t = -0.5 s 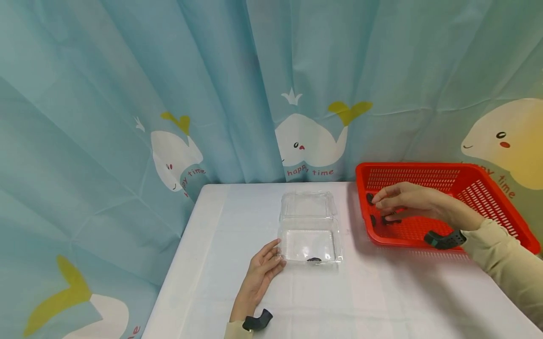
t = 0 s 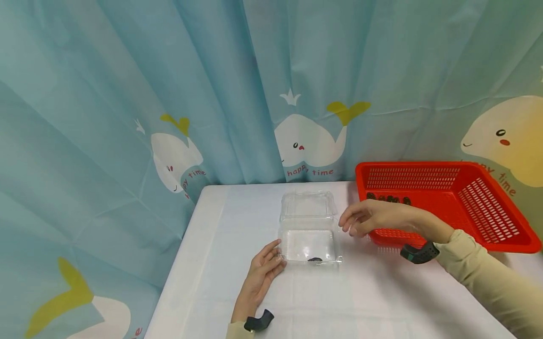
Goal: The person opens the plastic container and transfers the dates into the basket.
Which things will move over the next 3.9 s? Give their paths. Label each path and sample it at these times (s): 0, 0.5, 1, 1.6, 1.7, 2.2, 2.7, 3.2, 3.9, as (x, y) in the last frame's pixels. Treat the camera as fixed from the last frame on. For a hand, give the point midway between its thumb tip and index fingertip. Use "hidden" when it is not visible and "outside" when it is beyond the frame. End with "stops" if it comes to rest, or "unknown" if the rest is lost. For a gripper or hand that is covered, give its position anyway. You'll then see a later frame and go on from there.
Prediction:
dark brown date: (316, 260) (316, 260) (316, 260) (316, 260) (316, 260) (312, 262) (314, 257) (335, 237) (370, 215)
right hand: (348, 232) (333, 247) (321, 250) (314, 261) (314, 262) (315, 265) (318, 259) (337, 239) (370, 218)

